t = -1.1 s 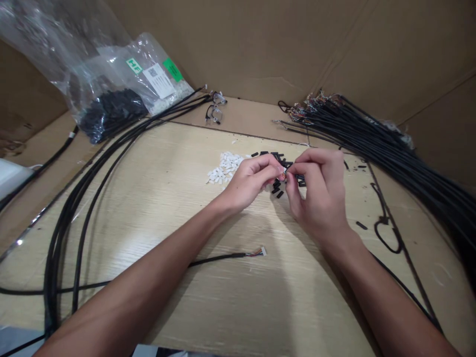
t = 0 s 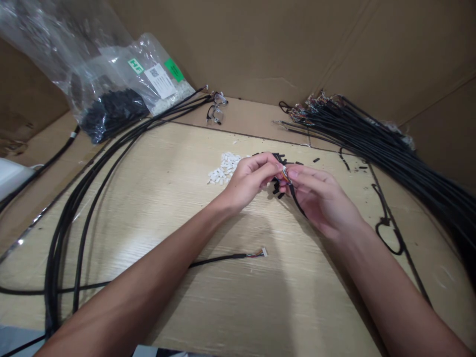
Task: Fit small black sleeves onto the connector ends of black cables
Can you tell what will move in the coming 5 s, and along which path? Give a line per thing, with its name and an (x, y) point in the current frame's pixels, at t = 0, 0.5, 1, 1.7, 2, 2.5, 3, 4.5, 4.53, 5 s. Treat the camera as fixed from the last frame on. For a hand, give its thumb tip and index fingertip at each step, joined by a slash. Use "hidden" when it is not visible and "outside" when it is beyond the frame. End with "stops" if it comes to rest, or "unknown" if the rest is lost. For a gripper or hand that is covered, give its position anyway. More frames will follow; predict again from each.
black cable with white connector end: (292, 188) (295, 189) (285, 177) (284, 177) (283, 177) (282, 177) (280, 178) (288, 175) stops
left hand: (286, 168)/(276, 175) (287, 167)/(275, 176) (284, 170)/(276, 175) (284, 172)/(273, 173) (282, 173)/(272, 174) (280, 173)/(270, 175) (278, 177)/(268, 179) (289, 167)/(281, 176) (289, 167)/(281, 176) (284, 168)/(278, 175)
right hand: (284, 174)/(280, 175) (290, 171)/(291, 173) (291, 176)/(285, 181) (288, 180)/(277, 178) (287, 180)/(272, 180) (286, 180)/(274, 177) (285, 181)/(270, 179) (290, 169)/(292, 172) stops

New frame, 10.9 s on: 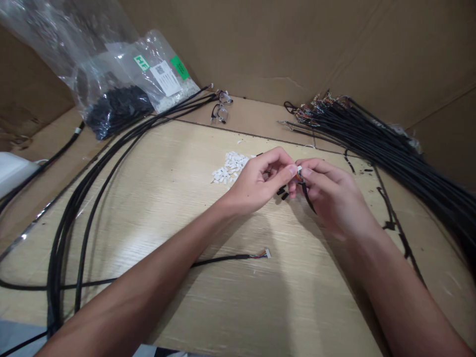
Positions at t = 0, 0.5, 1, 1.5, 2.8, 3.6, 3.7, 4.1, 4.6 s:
black cable with white connector end: (304, 189) (304, 191) (293, 179) (292, 180) (291, 177) (291, 177) (292, 177) (293, 176) (292, 171)
left hand: (311, 169)/(291, 176) (307, 165)/(288, 176) (296, 168)/(286, 174) (294, 170)/(287, 175) (292, 169)/(284, 175) (291, 171)/(284, 177) (293, 171)/(283, 178) (306, 171)/(285, 178) (297, 158)/(284, 170)

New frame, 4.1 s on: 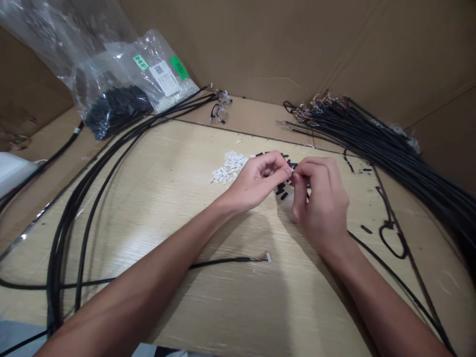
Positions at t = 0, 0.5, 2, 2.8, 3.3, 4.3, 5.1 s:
black cable with white connector end: (292, 176) (292, 171) (286, 189) (288, 188) (292, 193) stops
left hand: (305, 170)/(285, 177) (296, 158)/(284, 170) (294, 167)/(284, 173) (291, 170)/(286, 170) (293, 174)/(299, 176) (286, 168)/(288, 167) (289, 171)/(288, 171)
right hand: (299, 174)/(290, 178) (298, 171)/(296, 176) (284, 170)/(289, 175) (289, 170)/(290, 174) (291, 168)/(285, 177) (290, 171)/(288, 172) (295, 167)/(292, 169)

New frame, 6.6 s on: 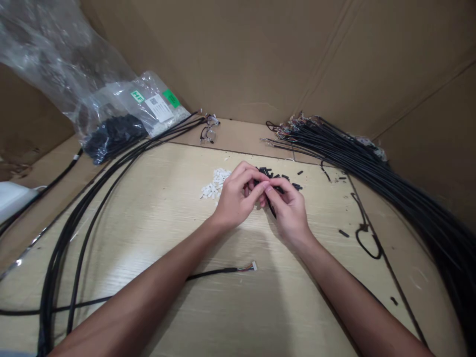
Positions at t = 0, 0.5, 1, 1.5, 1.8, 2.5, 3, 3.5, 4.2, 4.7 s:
left hand: (267, 184)/(268, 185) (262, 180)/(262, 183) (267, 184)/(265, 186) (271, 181)/(263, 183) (264, 183)/(263, 181) (271, 188)/(269, 191) (266, 186)/(266, 188) (263, 185)/(266, 179) (266, 183)/(264, 187) (266, 181)/(260, 178)
right hand: (261, 186)/(266, 188) (266, 188)/(273, 181) (270, 188)/(273, 183) (265, 190)/(267, 188) stops

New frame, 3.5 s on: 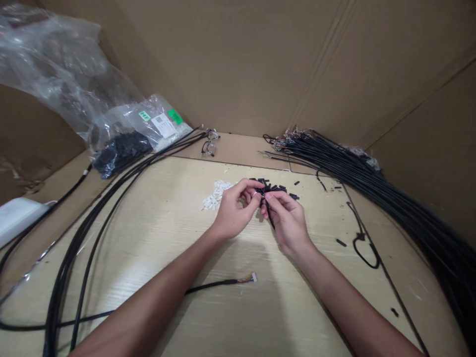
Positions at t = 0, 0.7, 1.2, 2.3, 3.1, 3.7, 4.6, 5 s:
black cable with white connector end: (269, 212) (268, 212) (266, 209) (265, 207) (264, 210) (264, 211) (263, 203) (266, 202)

